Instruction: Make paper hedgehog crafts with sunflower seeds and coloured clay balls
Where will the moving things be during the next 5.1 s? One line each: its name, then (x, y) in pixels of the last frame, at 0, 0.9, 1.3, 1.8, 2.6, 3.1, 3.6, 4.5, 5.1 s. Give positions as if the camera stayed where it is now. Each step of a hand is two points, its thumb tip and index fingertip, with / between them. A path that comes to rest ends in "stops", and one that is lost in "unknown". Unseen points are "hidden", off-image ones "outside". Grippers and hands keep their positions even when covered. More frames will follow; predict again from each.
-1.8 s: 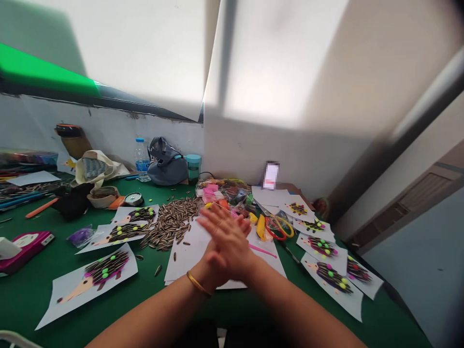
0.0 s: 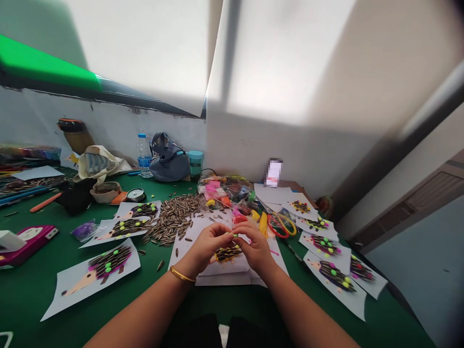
light green clay lump: (233, 235) (228, 234) (226, 235) (223, 232) (218, 230) (221, 227) (215, 224) (210, 222) (211, 223)
left hand: (234, 234)/(232, 235) (232, 235)/(233, 233) (233, 237)/(232, 235) (229, 233)/(226, 232) (227, 228)/(226, 231) (212, 215)/(226, 217) (193, 213)/(214, 212) (187, 213)/(213, 211) (186, 213)/(212, 210)
right hand: (235, 238)/(233, 235) (235, 235)/(233, 231) (235, 238)/(234, 236) (231, 237)/(230, 231) (242, 229)/(238, 227) (217, 246)/(212, 241) (192, 293)/(197, 241) (197, 287)/(200, 241) (195, 302)/(196, 249)

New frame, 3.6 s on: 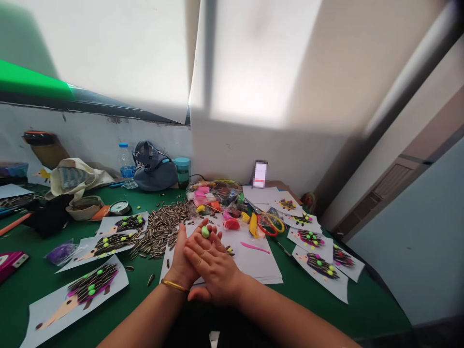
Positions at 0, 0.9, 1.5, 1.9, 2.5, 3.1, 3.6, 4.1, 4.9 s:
right hand: (186, 304)/(187, 250) (191, 297)/(191, 249) (189, 313)/(187, 259) (189, 308)/(187, 257) (191, 301)/(191, 253) (192, 296)/(192, 252) (193, 294)/(190, 257) (190, 299)/(189, 255) (203, 265)/(195, 251)

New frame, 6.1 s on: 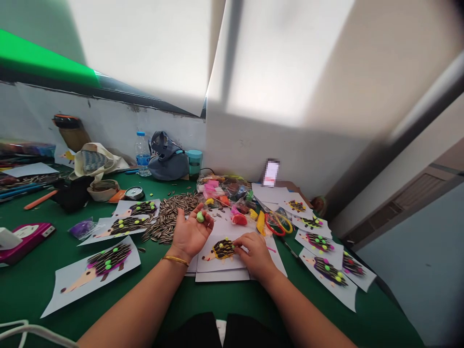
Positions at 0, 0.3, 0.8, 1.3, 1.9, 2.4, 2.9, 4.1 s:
light green clay lump: (200, 217) (200, 216) (201, 217) (201, 217) (215, 220) (228, 232) stops
left hand: (181, 208)/(200, 205) (181, 208)/(201, 205) (182, 208)/(201, 205) (184, 208)/(202, 205) (216, 219)/(216, 213) (227, 230)/(227, 224) (231, 232)/(226, 230) (226, 225)/(225, 228)
right hand: (236, 247)/(234, 247) (236, 248)/(233, 247) (236, 248)/(232, 247) (234, 249)/(231, 249) (239, 239)/(235, 237) (230, 233)/(227, 232) (231, 233)/(229, 229) (228, 233)/(225, 225)

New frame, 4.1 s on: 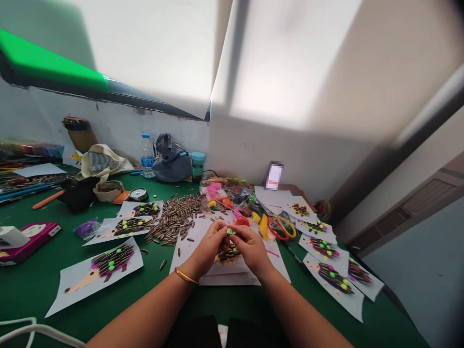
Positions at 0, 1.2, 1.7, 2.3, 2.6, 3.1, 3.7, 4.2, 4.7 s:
light green clay lump: (230, 232) (216, 224) (212, 222) (216, 223) (217, 224) (217, 224) (214, 223) stops
small green clay ball: hidden hidden (208, 244) hidden hidden hidden (215, 248) (243, 256) (238, 254)
left hand: (229, 228)/(228, 231) (194, 215)/(217, 214) (194, 214)/(217, 214) (196, 214)/(219, 213) (196, 214)/(220, 214) (199, 214)/(221, 214) (207, 217)/(231, 217) (196, 213)/(216, 212) (197, 213)/(216, 212)
right hand: (231, 236)/(228, 228) (200, 286)/(203, 242) (205, 278)/(206, 241) (207, 273)/(206, 244) (208, 271)/(207, 243) (209, 271)/(206, 245) (218, 250)/(213, 246) (245, 253)/(245, 253) (240, 257)/(240, 255)

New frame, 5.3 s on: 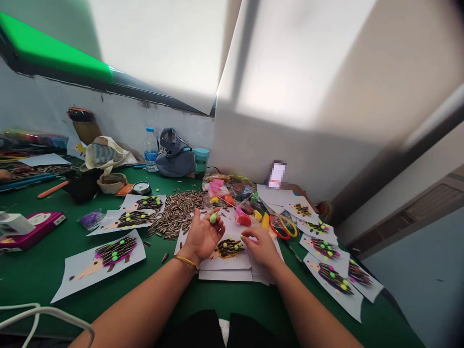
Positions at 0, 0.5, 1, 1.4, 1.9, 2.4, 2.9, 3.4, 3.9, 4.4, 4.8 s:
small green clay ball: (242, 238) (243, 239) (243, 237) (232, 238) (235, 239) (231, 248) (231, 251) (233, 246) stops
right hand: (244, 236)/(242, 237) (245, 240)/(241, 238) (244, 238)/(241, 237) (232, 239)/(230, 239) (238, 238)/(234, 239) (233, 250)/(230, 250) (233, 253)/(230, 253) (235, 247)/(232, 248) (234, 247)/(231, 247) (238, 246)/(230, 244) (241, 249)/(232, 246)

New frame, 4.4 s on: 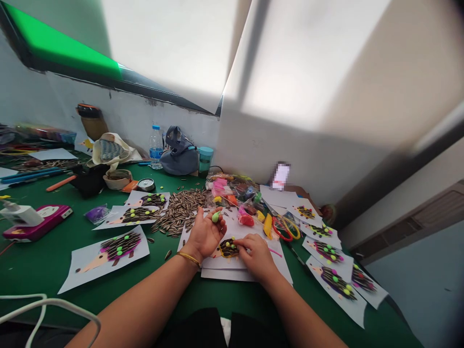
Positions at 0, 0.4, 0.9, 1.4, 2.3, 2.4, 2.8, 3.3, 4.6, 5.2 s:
light green clay lump: (216, 217) (216, 216) (215, 217) (218, 212) hidden hidden hidden hidden (238, 235) (251, 228)
left hand: (203, 207)/(220, 208) (203, 207)/(219, 208) (203, 207)/(220, 207) (223, 217)/(219, 209) (234, 223)/(236, 215) (230, 218)/(237, 214) (223, 213)/(242, 216) (233, 225)/(234, 219) (238, 229)/(238, 229) (220, 232)/(221, 229)
right hand: (241, 246)/(233, 243) (244, 249)/(234, 246) (241, 251)/(232, 246) (258, 235)/(250, 232) (235, 249)/(233, 227) (227, 255)/(227, 229) (222, 258)/(226, 227) (243, 241)/(242, 223) (241, 237)/(237, 230) (254, 230)/(251, 228)

